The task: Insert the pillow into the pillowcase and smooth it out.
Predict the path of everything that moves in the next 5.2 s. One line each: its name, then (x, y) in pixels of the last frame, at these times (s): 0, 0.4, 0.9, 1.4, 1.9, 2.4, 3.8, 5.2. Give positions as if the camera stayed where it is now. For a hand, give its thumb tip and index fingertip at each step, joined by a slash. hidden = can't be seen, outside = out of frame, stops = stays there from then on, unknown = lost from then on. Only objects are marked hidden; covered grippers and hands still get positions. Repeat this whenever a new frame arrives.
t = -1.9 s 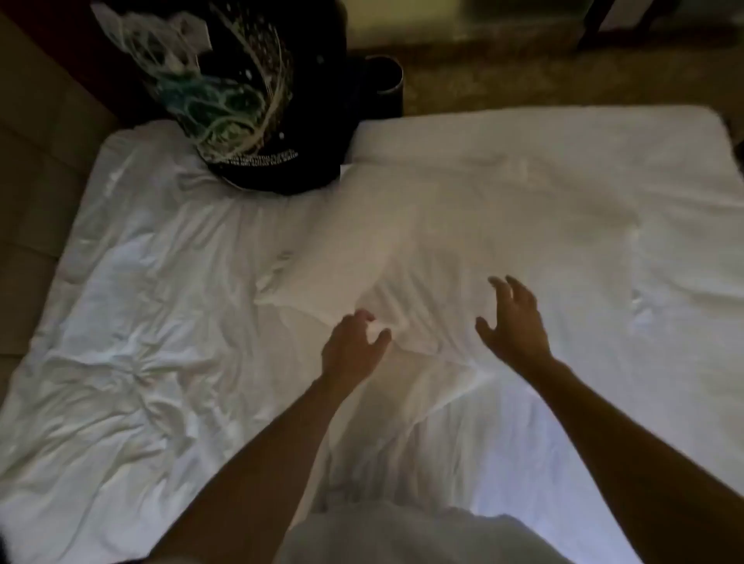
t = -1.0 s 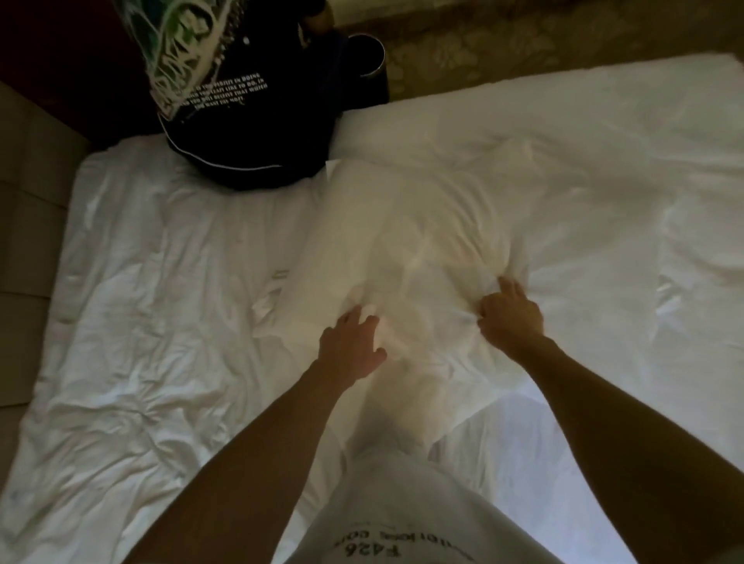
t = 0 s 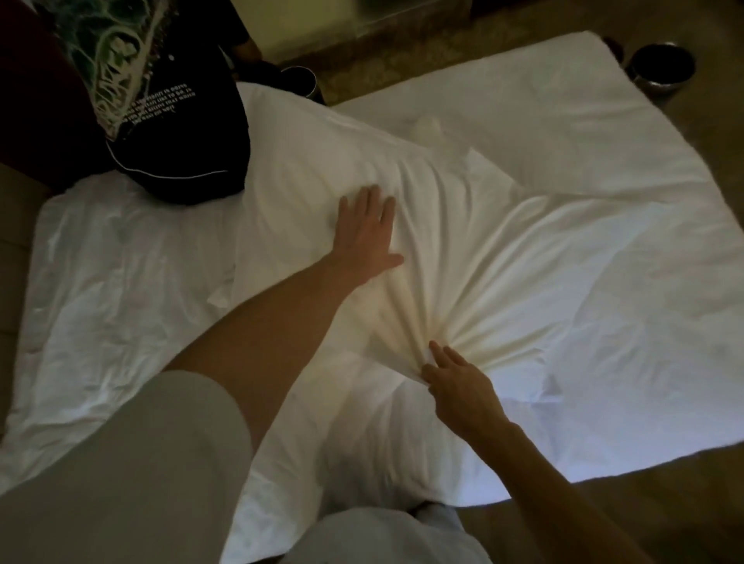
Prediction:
white pillow with flanged case: (424, 250) (416, 257) (408, 265) (400, 293) (386, 338) (381, 370) (302, 379) (374, 376)
left hand: (400, 257)/(382, 201) (431, 291)/(387, 273) (426, 309)/(418, 316) (413, 387)/(402, 399) (400, 428)/(393, 434) (401, 336)/(417, 280) (212, 335)/(201, 345) (283, 327)/(278, 303)
right hand: (431, 390)/(423, 377) (441, 398)/(429, 378) (438, 397)/(432, 394) (440, 303)/(454, 242) (441, 304)/(439, 254) (453, 367)/(444, 302) (299, 335)/(305, 286) (455, 346)/(481, 306)

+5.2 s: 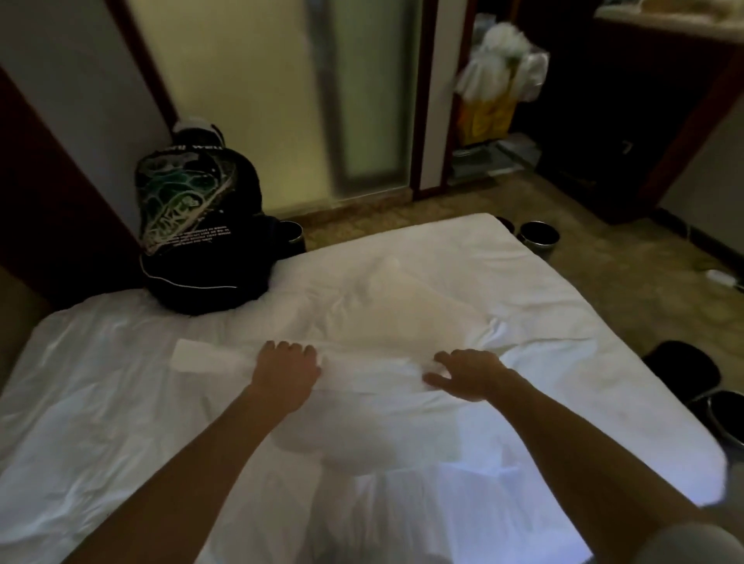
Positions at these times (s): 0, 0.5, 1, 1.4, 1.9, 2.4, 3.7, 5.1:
white pillow with flanged case: (372, 401) (380, 412) (353, 414) (362, 416) (346, 388) (362, 389) (399, 406) (294, 491)
left hand: (310, 367)/(304, 354) (435, 403)/(427, 378) (381, 419)/(404, 379) (403, 406)/(412, 374) (377, 358)/(387, 343) (384, 369)/(393, 350) (352, 367)/(363, 354) (131, 531)/(115, 517)
right hand: (425, 376)/(439, 358) (486, 406)/(485, 369) (556, 375)/(539, 346) (586, 377)/(583, 366) (601, 386)/(607, 385) (559, 339)/(565, 338) (466, 379)/(456, 355) (400, 399)/(393, 392)

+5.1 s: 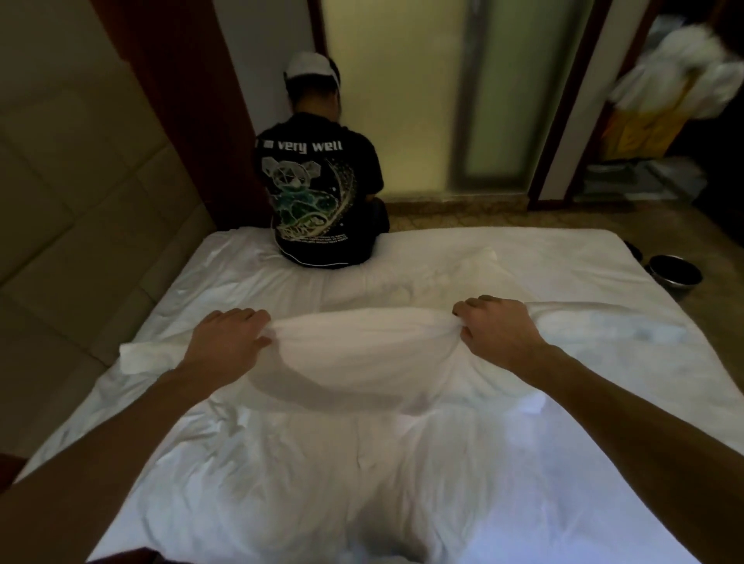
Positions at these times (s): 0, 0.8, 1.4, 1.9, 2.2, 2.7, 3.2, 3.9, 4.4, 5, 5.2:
white pillow with flanged case: (372, 361) (144, 468) (165, 405) (181, 384) (185, 381) (187, 383) (184, 383) (169, 360) (37, 322) outside outside
left hand: (268, 342)/(261, 331) (8, 538)/(6, 517) (67, 467)/(54, 456) (90, 440)/(66, 433) (69, 444)/(69, 432) (78, 453)/(66, 441) (72, 448)/(59, 451) (26, 419)/(18, 419) outside outside outside
right hand: (471, 325)/(466, 320) (232, 341)/(218, 343) (243, 319)/(228, 316) (225, 298)/(221, 289) (229, 299)/(223, 291) (240, 295)/(232, 291) (236, 293)/(231, 288) (240, 266)/(232, 267) (127, 222)/(117, 222) (62, 239)/(50, 239) (43, 241)/(43, 245)

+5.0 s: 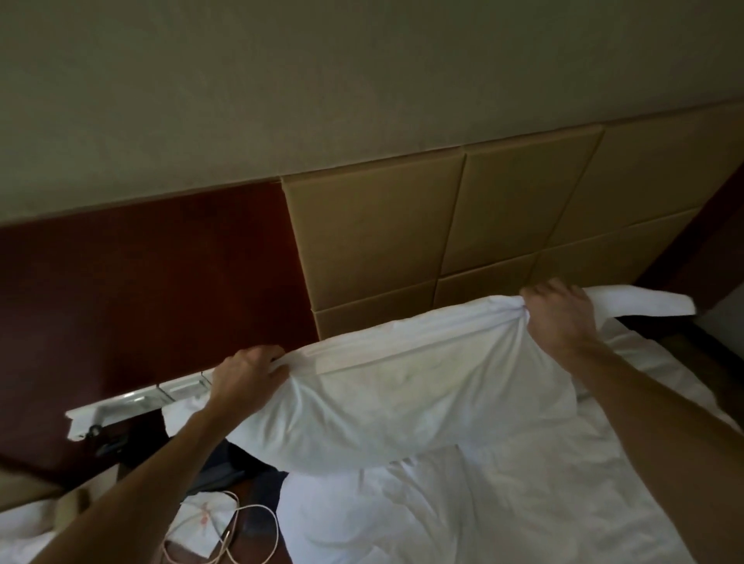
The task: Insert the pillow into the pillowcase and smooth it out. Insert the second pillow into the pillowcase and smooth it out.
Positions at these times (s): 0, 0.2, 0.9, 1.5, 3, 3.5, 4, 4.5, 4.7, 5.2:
white pillow with flanged case: (401, 390) (396, 369) (383, 345) (382, 358) (383, 376) (374, 353) (378, 351) (368, 364) stops
left hand: (286, 363)/(284, 359) (288, 339)/(290, 332) (284, 338)/(286, 328) (292, 355)/(289, 345) (283, 355)/(283, 348) (328, 389)/(347, 371) (349, 386)/(375, 370) (389, 400)/(397, 382) (415, 415)/(417, 400) outside/(565, 561)
right hand: (545, 318)/(534, 308) (522, 294)/(515, 292) (486, 292)/(480, 291) (460, 311)/(466, 300) (490, 317)/(480, 309) (449, 355)/(444, 326) (454, 402)/(451, 373) (503, 446)/(508, 419) (529, 489)/(536, 462) outside

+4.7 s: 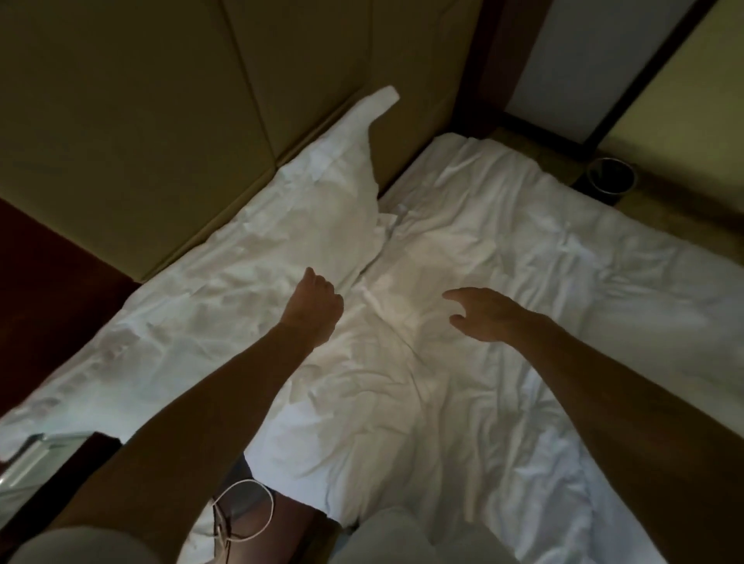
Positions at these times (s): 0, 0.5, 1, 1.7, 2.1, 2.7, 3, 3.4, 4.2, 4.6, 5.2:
white pillow: (686, 372) (686, 372) (686, 372) (686, 372) (686, 372) (686, 372) outside outside outside outside outside
left hand: (328, 317)/(323, 302) (502, 376)/(495, 348) (693, 549)/(656, 491) (733, 509)/(706, 463) (732, 459)/(705, 422) (703, 390)/(673, 366) (690, 388)/(670, 368) (696, 396)/(695, 390) outside outside outside
right hand: (451, 315)/(446, 289) (644, 450)/(634, 416) outside outside outside outside outside outside outside outside outside

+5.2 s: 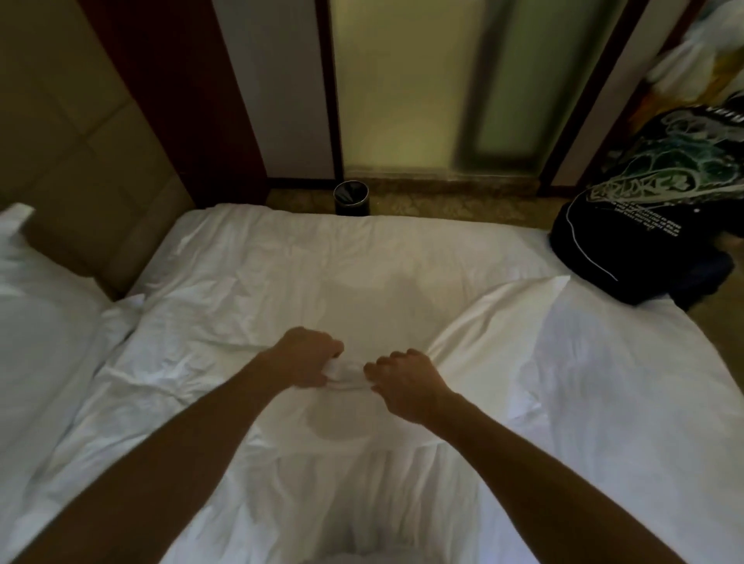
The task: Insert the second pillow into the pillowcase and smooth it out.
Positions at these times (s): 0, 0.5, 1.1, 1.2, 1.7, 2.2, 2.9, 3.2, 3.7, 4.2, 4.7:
white pillow: (401, 390) (387, 390) (385, 377) (384, 376) (389, 376) (388, 376) (392, 383) (394, 394) (380, 382) (391, 395) (393, 393)
left hand: (326, 377)/(332, 356) (300, 377)/(295, 352) (246, 345)/(216, 329) (235, 335)/(210, 343) (228, 330)/(212, 319) (216, 341)/(214, 334) (323, 345)/(322, 326) (327, 379)/(331, 363) (270, 353)/(272, 352) (354, 371)/(346, 360) (317, 398)/(324, 394)
right hand: (372, 383)/(371, 375) (359, 383)/(362, 361) (359, 343)/(365, 337) (360, 345)/(365, 338) (363, 344)/(368, 339) (366, 348)/(372, 342) (373, 360)/(383, 356) (387, 378)/(391, 366) (395, 353)/(388, 343) (423, 371)/(407, 353) (471, 348)/(460, 339)

